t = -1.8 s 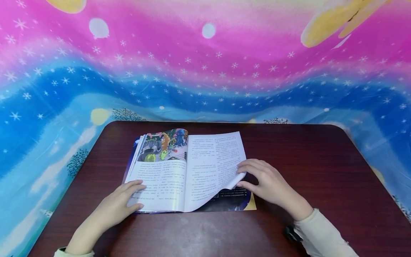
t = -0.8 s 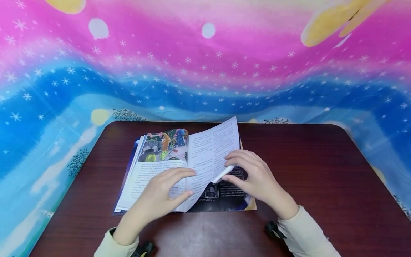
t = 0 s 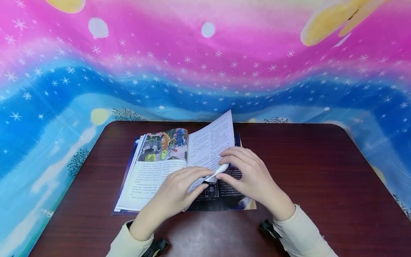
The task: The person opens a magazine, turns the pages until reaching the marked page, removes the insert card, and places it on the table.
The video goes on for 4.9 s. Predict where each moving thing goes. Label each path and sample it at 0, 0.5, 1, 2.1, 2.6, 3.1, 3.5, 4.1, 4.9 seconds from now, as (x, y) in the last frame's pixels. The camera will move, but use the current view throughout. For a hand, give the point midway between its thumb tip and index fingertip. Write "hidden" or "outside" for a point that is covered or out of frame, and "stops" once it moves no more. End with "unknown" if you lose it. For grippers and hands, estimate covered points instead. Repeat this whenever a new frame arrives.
left hand: (212, 180) (211, 178) (186, 169) (147, 175) (139, 181) (136, 190) (131, 195) (142, 194) (153, 195)
right hand: (221, 170) (219, 168) (227, 167) (240, 179) (245, 186) (248, 193) (249, 196) stops

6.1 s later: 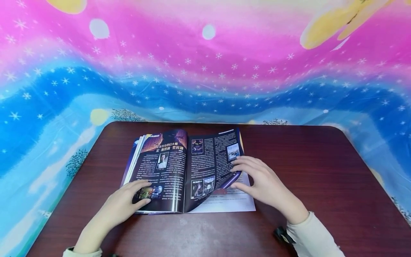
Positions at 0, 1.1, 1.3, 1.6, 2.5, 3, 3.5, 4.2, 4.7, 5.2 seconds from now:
left hand: (153, 193) (222, 185) (221, 182) (211, 179) (165, 173) (140, 178) (130, 182) (131, 193) (145, 195) (148, 198)
right hand: (233, 179) (223, 177) (223, 176) (222, 174) (236, 182) (244, 188) (248, 197) unknown

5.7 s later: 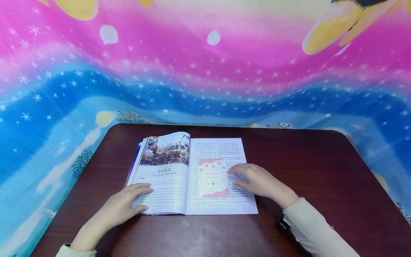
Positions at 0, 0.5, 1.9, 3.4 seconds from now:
right hand: (233, 180) (221, 169) (218, 165) unknown

